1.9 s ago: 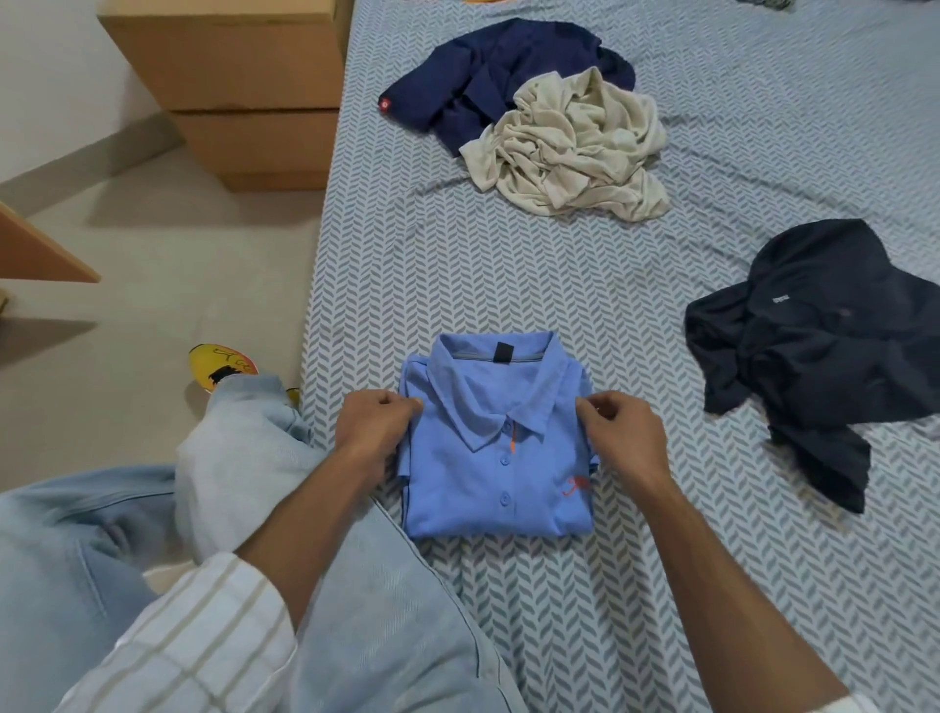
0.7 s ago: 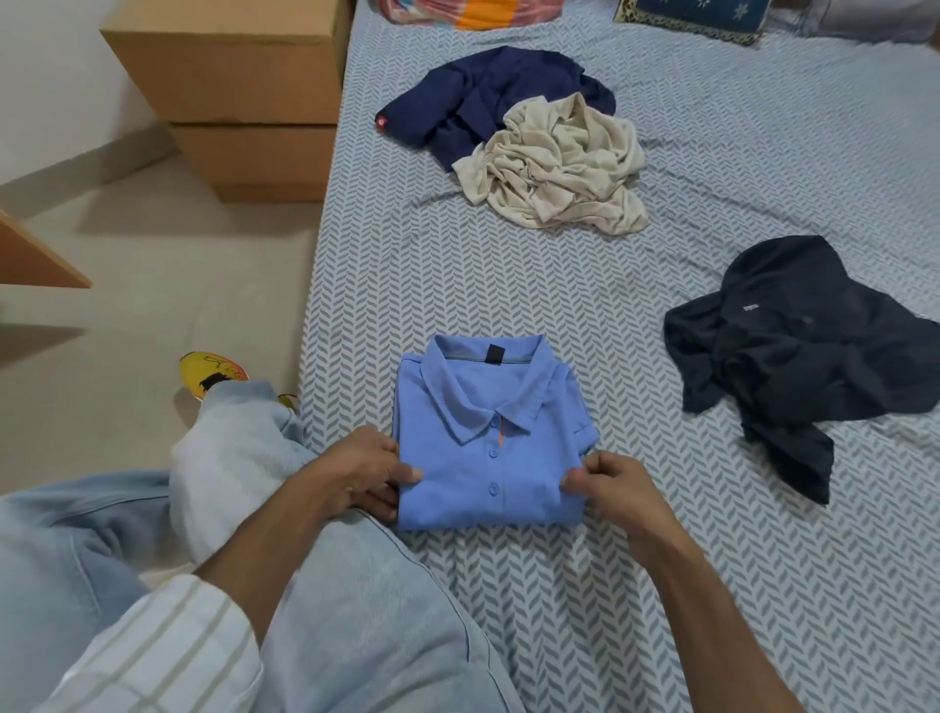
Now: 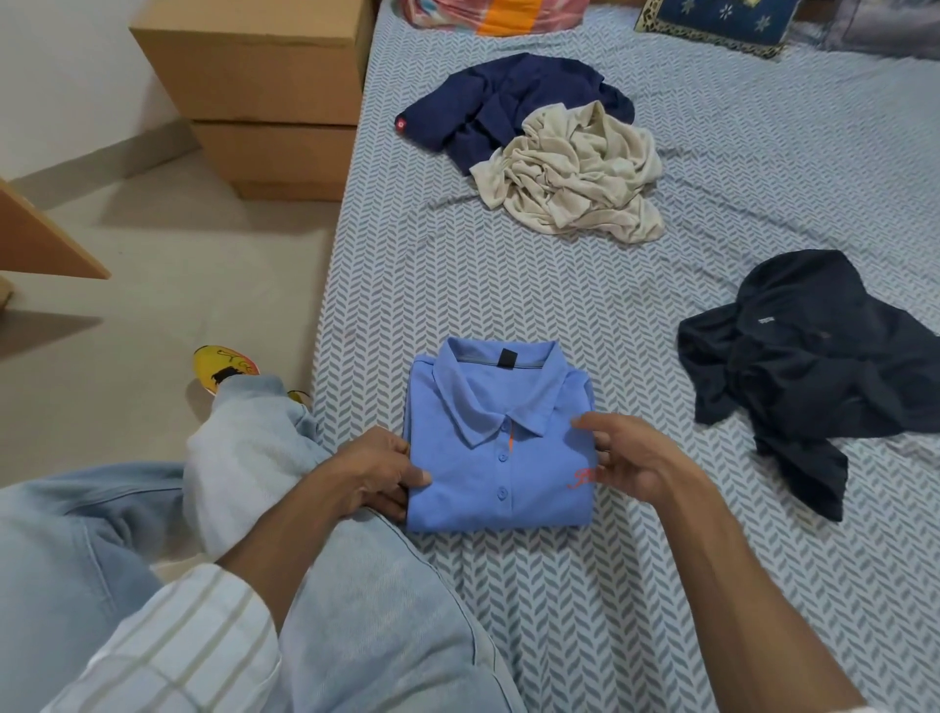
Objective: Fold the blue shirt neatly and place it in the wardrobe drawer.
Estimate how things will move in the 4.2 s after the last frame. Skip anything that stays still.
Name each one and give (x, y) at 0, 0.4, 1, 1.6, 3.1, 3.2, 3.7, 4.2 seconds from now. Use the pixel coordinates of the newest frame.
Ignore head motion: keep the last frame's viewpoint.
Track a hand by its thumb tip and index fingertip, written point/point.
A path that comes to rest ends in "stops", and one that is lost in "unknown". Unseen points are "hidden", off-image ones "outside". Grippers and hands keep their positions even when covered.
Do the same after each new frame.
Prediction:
light blue polo shirt: (501, 440) (500, 439) (502, 439) (500, 439) (197, 365) (118, 364) outside outside
left hand: (429, 482)/(424, 479) (428, 483)/(425, 479) (436, 445)/(424, 450) (414, 429)/(409, 437) (83, 356)/(116, 302) outside/(33, 317) outside outside
right hand: (568, 430)/(564, 434) (566, 392)/(563, 399) (561, 384)/(555, 389) (575, 388)/(581, 394) (276, 289)/(257, 269) (188, 280)/(179, 258) (40, 278)/(33, 253) outside

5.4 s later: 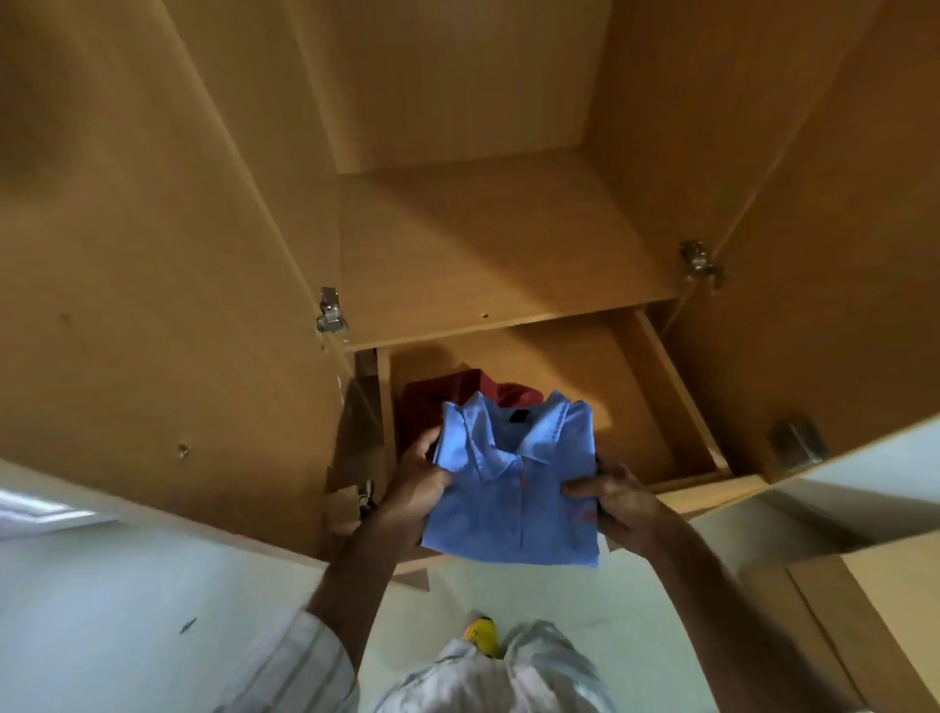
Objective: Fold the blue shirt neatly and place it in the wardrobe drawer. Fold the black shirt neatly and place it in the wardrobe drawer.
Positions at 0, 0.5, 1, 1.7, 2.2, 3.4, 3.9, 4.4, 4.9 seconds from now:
light blue polo shirt: (515, 482) (474, 439) (474, 447) (470, 448) (470, 448) hidden hidden hidden hidden
left hand: (458, 449)/(458, 432) (432, 457)/(402, 422) (427, 493)/(422, 488) (439, 502)/(436, 495) (508, 555)/(509, 555) outside outside outside outside
right hand: (557, 498)/(549, 467) (506, 463)/(505, 428) (531, 477)/(523, 423) (558, 462)/(562, 437) (644, 636)/(640, 612) outside outside outside outside

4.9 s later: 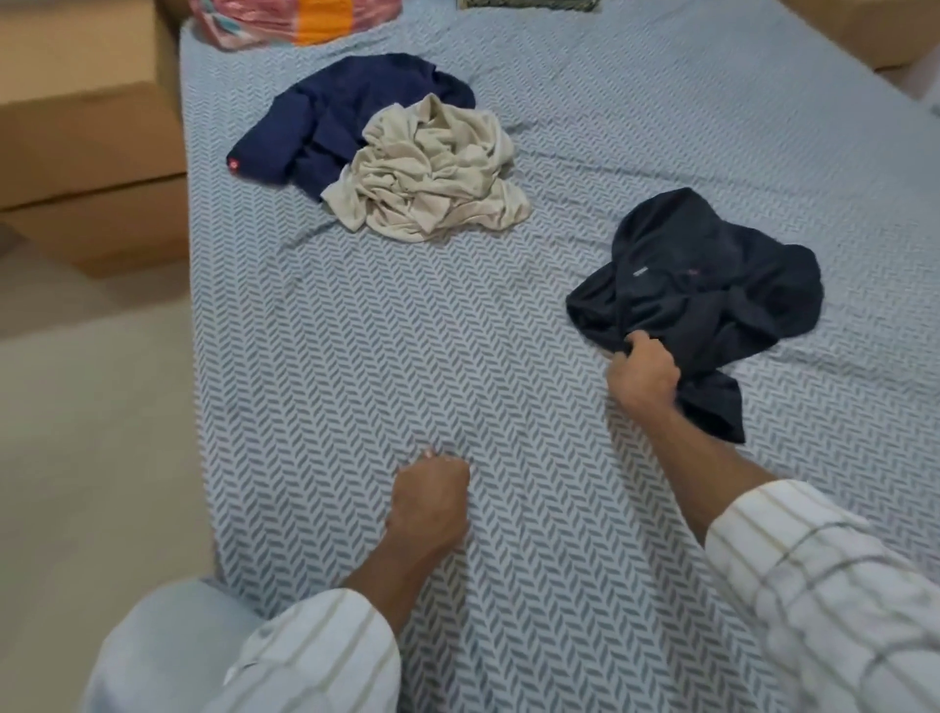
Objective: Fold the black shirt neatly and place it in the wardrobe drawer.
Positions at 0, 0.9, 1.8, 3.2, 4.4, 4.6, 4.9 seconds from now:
black polo shirt: (693, 294) (481, 446) (327, 481) (169, 409) (474, 385) (479, 410) (476, 216)
left hand: (446, 496)/(447, 478) (333, 467)/(342, 452) (24, 327)/(100, 273) unknown
right hand: (626, 355)/(632, 344) (440, 526)/(425, 420) (360, 363)/(373, 341) (225, 8)/(296, 113) (791, 310)/(769, 342) (736, 371)/(722, 375) outside

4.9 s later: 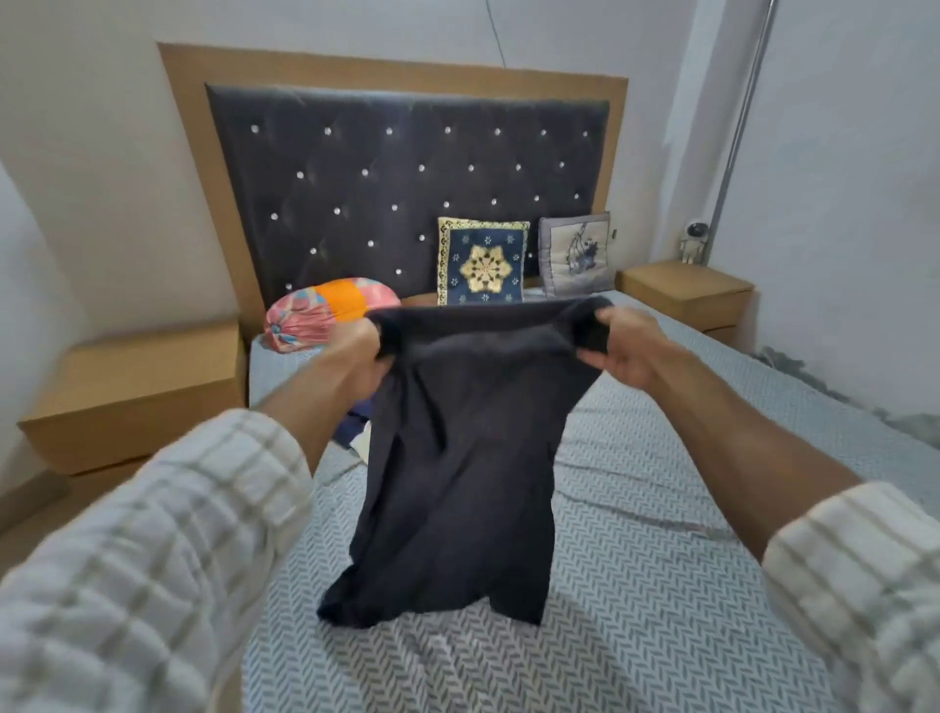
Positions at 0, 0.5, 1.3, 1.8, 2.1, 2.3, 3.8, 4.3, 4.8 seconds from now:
black polo shirt: (470, 456) (509, 264) (501, 671) (499, 693) (492, 685) (495, 712) (490, 664) (514, 631) (547, 576)
left hand: (381, 333)/(394, 318) (342, 220)/(369, 214) outside outside outside outside outside (708, 678)/(700, 672) (728, 650)/(721, 636)
right hand: (595, 320)/(581, 312) (662, 239)/(637, 224) outside outside outside outside (783, 706)/(798, 711) outside outside

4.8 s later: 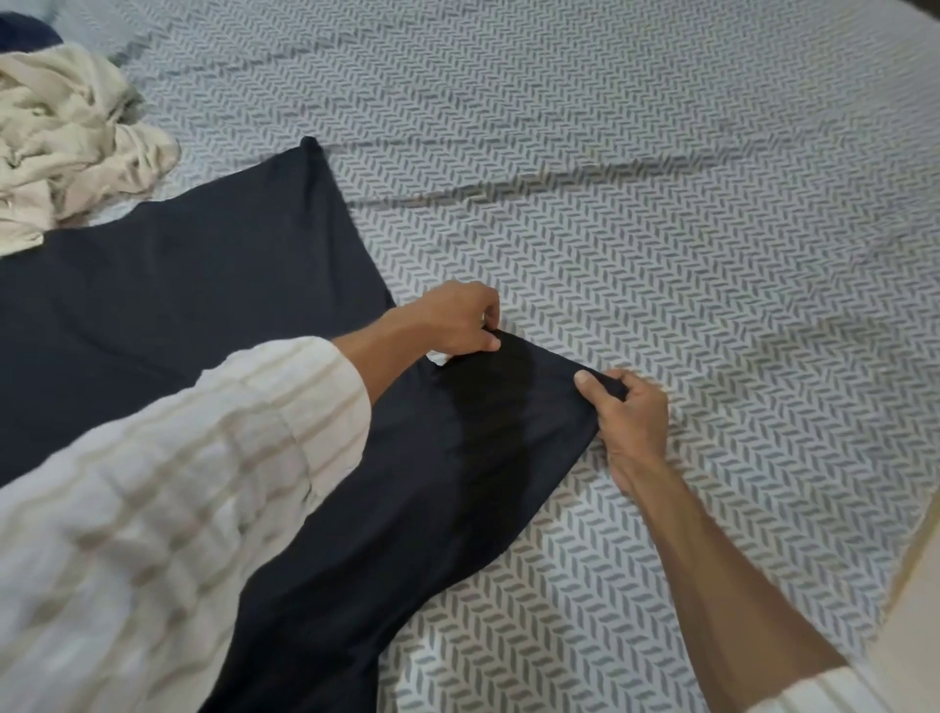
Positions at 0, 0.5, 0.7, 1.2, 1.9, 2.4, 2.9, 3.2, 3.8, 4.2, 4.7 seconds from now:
black polo shirt: (220, 345) (219, 363) (188, 402) (258, 454) (93, 507) (48, 519) (48, 512) (59, 498) (95, 523) (99, 545) (123, 522)
left hand: (494, 339)/(490, 324) (485, 316)/(489, 311) (462, 341)/(470, 291) (256, 579)/(247, 511) outside outside outside outside outside outside outside
right hand: (577, 374)/(587, 389) (582, 369)/(587, 383) (580, 368)/(585, 386) (563, 413)/(591, 379) outside outside outside outside outside outside (50, 603)/(25, 629)

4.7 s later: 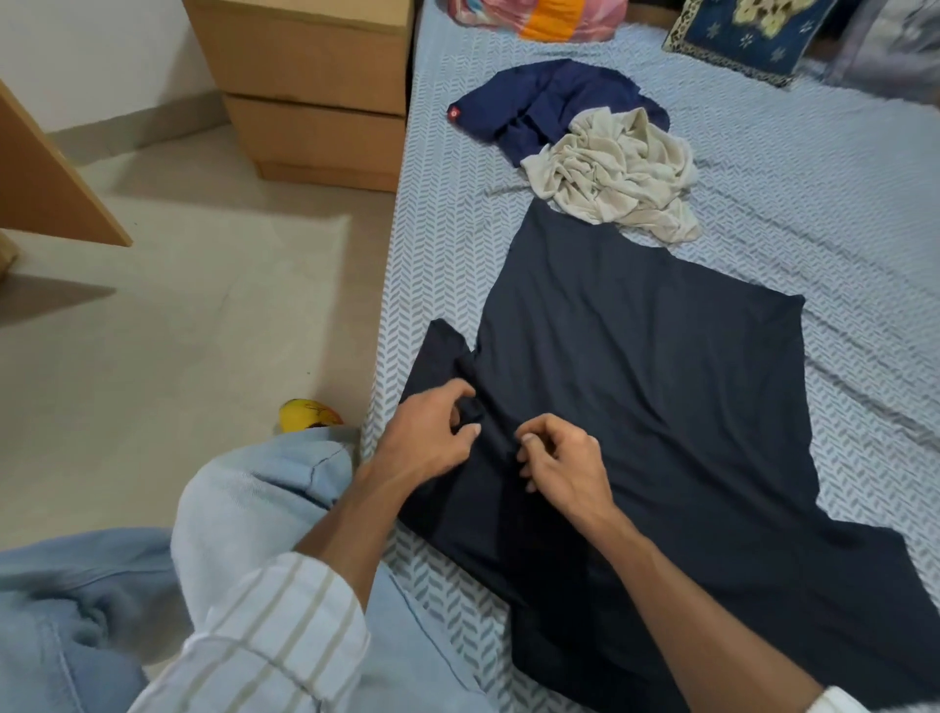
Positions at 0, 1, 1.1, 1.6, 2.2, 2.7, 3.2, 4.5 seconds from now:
black polo shirt: (639, 441) (586, 390) (583, 388) (593, 393) (634, 431) (652, 433) (650, 445) (655, 431)
left hand: (478, 423)/(475, 393) (496, 333)/(476, 343) (494, 341)/(472, 349) (485, 338)/(474, 349) (542, 308)/(527, 300) (798, 308)/(785, 298) (816, 295)/(789, 288) (403, 439)/(376, 435)
right hand: (533, 438)/(518, 441) (528, 207)/(535, 208) (531, 197)/(537, 198) (533, 197)/(544, 194) (807, 392)/(811, 398) (812, 393)/(817, 390) (801, 397)/(807, 413) (496, 359)/(496, 350)

